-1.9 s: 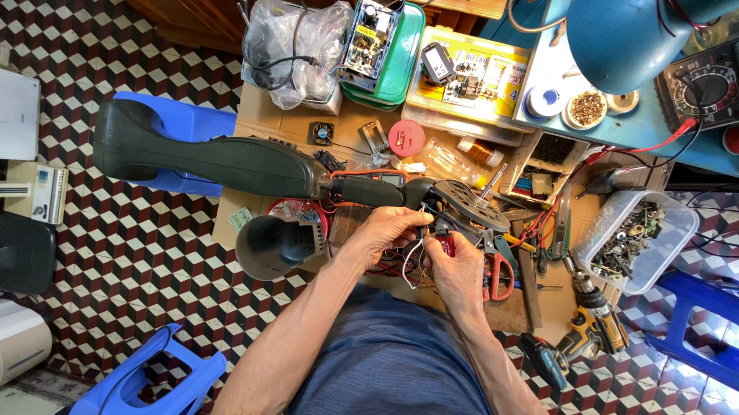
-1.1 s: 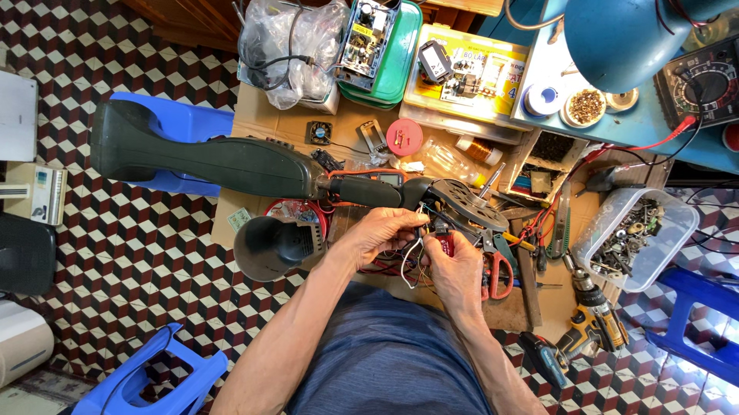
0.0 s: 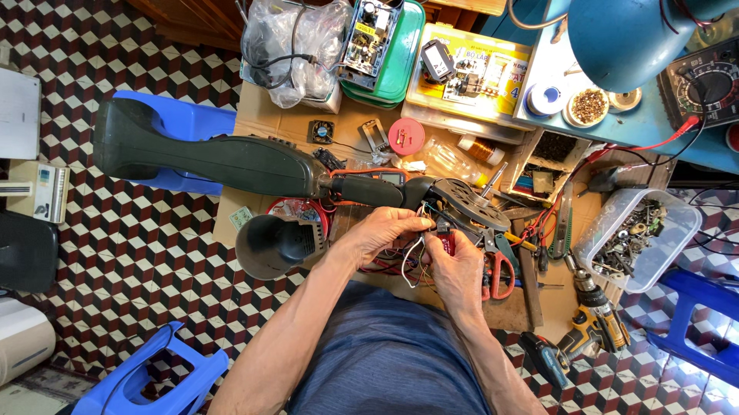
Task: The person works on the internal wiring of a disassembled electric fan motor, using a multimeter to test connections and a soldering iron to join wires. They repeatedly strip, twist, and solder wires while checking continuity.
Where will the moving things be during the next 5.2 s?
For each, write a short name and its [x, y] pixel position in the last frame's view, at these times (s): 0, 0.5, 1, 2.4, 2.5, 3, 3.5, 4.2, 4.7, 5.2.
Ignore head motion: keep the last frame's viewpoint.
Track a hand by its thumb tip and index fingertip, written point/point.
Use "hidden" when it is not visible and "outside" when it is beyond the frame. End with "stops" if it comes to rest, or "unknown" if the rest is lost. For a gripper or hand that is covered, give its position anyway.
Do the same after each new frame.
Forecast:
red lighter: [446, 242] [447, 245] [446, 245] hidden hidden [474, 256] [426, 267] hidden hidden hidden
white and yellow fan motor wires: [415, 248] [415, 249] [416, 250] [426, 252] [428, 252] [432, 258] [412, 260] [415, 251] [413, 245] [412, 244]
left hand: [427, 222]/[428, 229] [427, 221]/[430, 227] [427, 223]/[429, 230] [425, 239]/[424, 233] [425, 240]/[422, 227] [424, 251]/[428, 241] [416, 235]/[423, 242] [399, 232]/[409, 230] stops
right hand: [430, 234]/[427, 241] [429, 238]/[425, 245] [428, 238]/[426, 247] [484, 246]/[477, 244] [486, 242]/[485, 242] [458, 250]/[466, 248] [417, 265]/[423, 250] [435, 220]/[431, 248] [431, 209]/[440, 227] [435, 209]/[440, 216]

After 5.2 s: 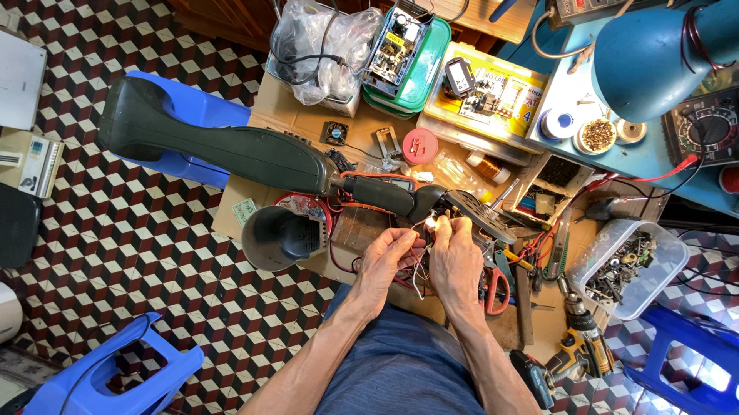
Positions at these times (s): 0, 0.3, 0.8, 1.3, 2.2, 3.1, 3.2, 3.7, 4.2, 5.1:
red lighter: hidden hidden [438, 240] [465, 271] [412, 221] [423, 225] [423, 225] [426, 221] [427, 221] hidden
white and yellow fan motor wires: [420, 251] [421, 250] [420, 249] [439, 246] [443, 257] [439, 249] stops
left hand: [409, 234]/[416, 236] [410, 236]/[418, 237] [413, 239]/[420, 241] [428, 246]/[427, 235] [438, 228]/[416, 234] [439, 242]/[414, 227] [437, 240]/[416, 225] [426, 229]/[416, 213] [426, 226]/[418, 213] [439, 233]/[424, 218]
right hand: [446, 219]/[448, 228] [446, 216]/[449, 225] [447, 223]/[444, 228] [479, 266]/[467, 255] [464, 252]/[464, 251] [447, 250]/[449, 244] [447, 248]/[450, 244] [446, 248]/[451, 241] [446, 243]/[451, 236] [452, 241]/[458, 238]

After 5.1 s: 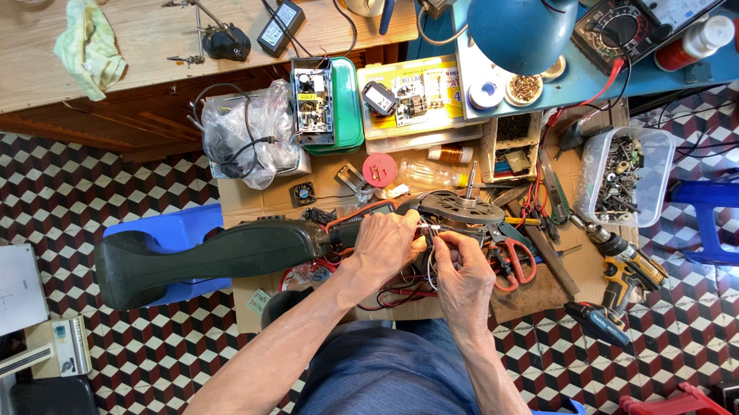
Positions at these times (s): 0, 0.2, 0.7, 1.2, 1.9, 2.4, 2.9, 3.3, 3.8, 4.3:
red lighter: hidden hidden [413, 228] [394, 217] [416, 228] stops
left hand: [426, 235]/[406, 229] [428, 234]/[405, 228] [419, 236]/[400, 229] [410, 221]/[398, 208] [431, 232]/[428, 218] [428, 240]/[431, 220] stops
right hand: [437, 241]/[442, 235] [436, 246]/[440, 239] [445, 249]/[449, 243] [456, 236]/[463, 226] [450, 232]/[454, 227] [448, 231]/[452, 228] [445, 233]/[449, 228] [444, 235]/[449, 231] [441, 235]/[445, 232] [441, 239]/[443, 229]

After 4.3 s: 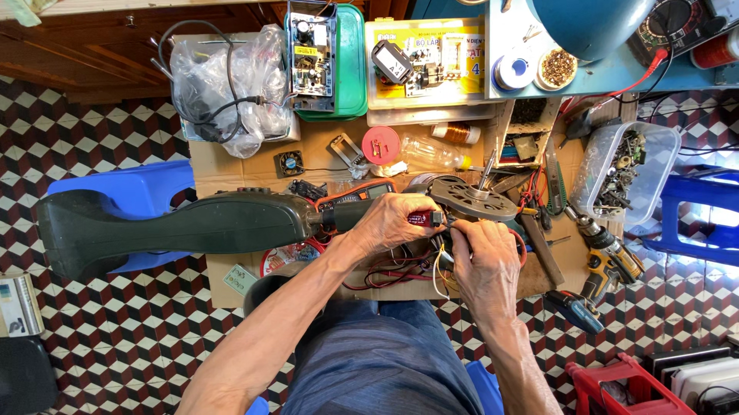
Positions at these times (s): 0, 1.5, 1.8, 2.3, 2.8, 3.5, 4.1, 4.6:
red lighter: [423, 218] [424, 216] [419, 216] [427, 221] [406, 222] [499, 284] [498, 246] [473, 240]
white and yellow fan motor wires: [440, 255] [439, 254] [441, 252] [445, 249] [448, 253] [448, 253] [448, 260] [444, 275]
left hand: [441, 231]/[437, 214] [443, 230]/[438, 208] [444, 228]/[432, 206] [445, 226]/[444, 210] [422, 227]/[428, 217] [397, 232]/[386, 220] [449, 238]/[441, 230] [449, 256]/[438, 250]
right hand: [455, 235]/[459, 226] [460, 232]/[464, 228] [459, 232]/[463, 228] [458, 228]/[463, 225] [487, 265]/[478, 260] [486, 285]/[485, 274] [489, 251]/[490, 235] [456, 243]/[458, 234]

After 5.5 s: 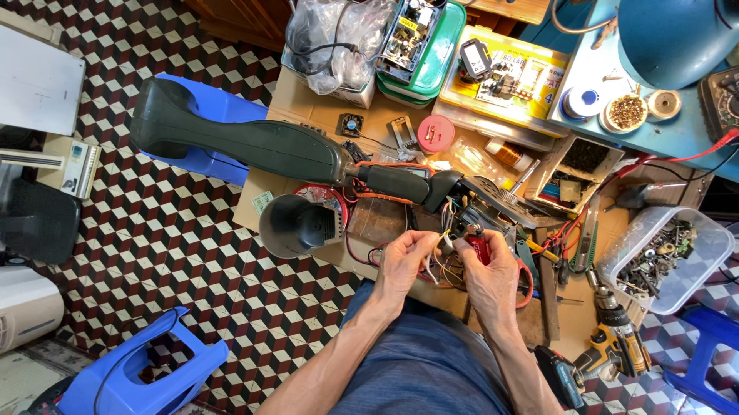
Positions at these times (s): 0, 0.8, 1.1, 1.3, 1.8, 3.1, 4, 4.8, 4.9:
red lighter: [478, 246] [491, 238] hidden hidden hidden hidden hidden hidden hidden
white and yellow fan motor wires: [442, 242] [442, 239] [441, 239] [442, 239] [447, 238] [473, 248] stops
left hand: [433, 236]/[439, 239] [437, 235]/[443, 236] [441, 241]/[442, 236] [442, 241]/[442, 237] [448, 241]/[448, 235] [466, 250]/[467, 250] [466, 243]/[464, 244] [465, 252]/[466, 251] [462, 250]/[466, 253]
right hand: [461, 241]/[467, 237] [479, 234]/[473, 231] [467, 226]/[465, 249] [463, 220]/[471, 244] [468, 230]/[468, 236] [589, 214]/[587, 210] [576, 220]/[580, 214] [580, 222]/[574, 228] [579, 219]/[570, 230]

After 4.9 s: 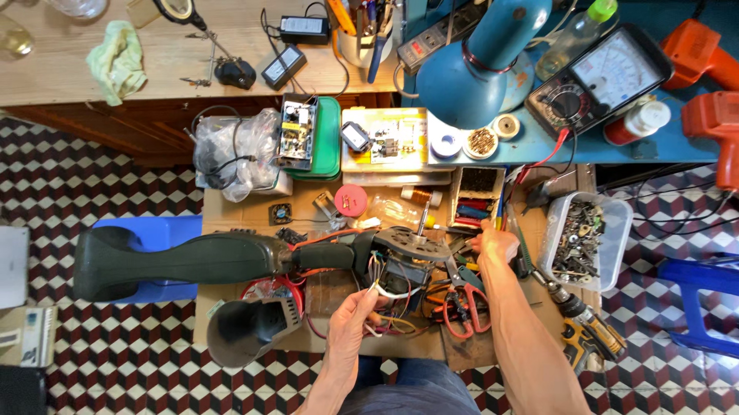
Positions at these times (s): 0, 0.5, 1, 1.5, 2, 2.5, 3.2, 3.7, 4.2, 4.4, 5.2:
red lighter: hidden hidden hidden hidden [437, 333] [378, 342] [406, 297] [379, 294] [379, 281] [370, 284] [331, 299]
white and yellow fan motor wires: [376, 288] [368, 284] [368, 284] [368, 284] [368, 284] [368, 284] [369, 295] [363, 297] [354, 292] [352, 291] [376, 289]
left hand: [369, 295]/[380, 295] [315, 329]/[333, 320] [329, 339]/[346, 333] [323, 337]/[337, 327] [351, 345]/[353, 314] [344, 338]/[357, 331] [371, 302]/[376, 299] [368, 303]/[371, 298] [361, 299]/[367, 298] [360, 299]/[366, 295] [324, 303]/[339, 305]
right hand: [485, 221]/[484, 233] [482, 232]/[483, 224] [475, 229]/[480, 224] [476, 229]/[478, 227] [458, 336]/[459, 317] [393, 333]/[397, 323] [407, 273]/[394, 290] [377, 288]/[374, 291] [375, 276]/[388, 287] [372, 279]/[384, 288] [326, 303]/[319, 300]

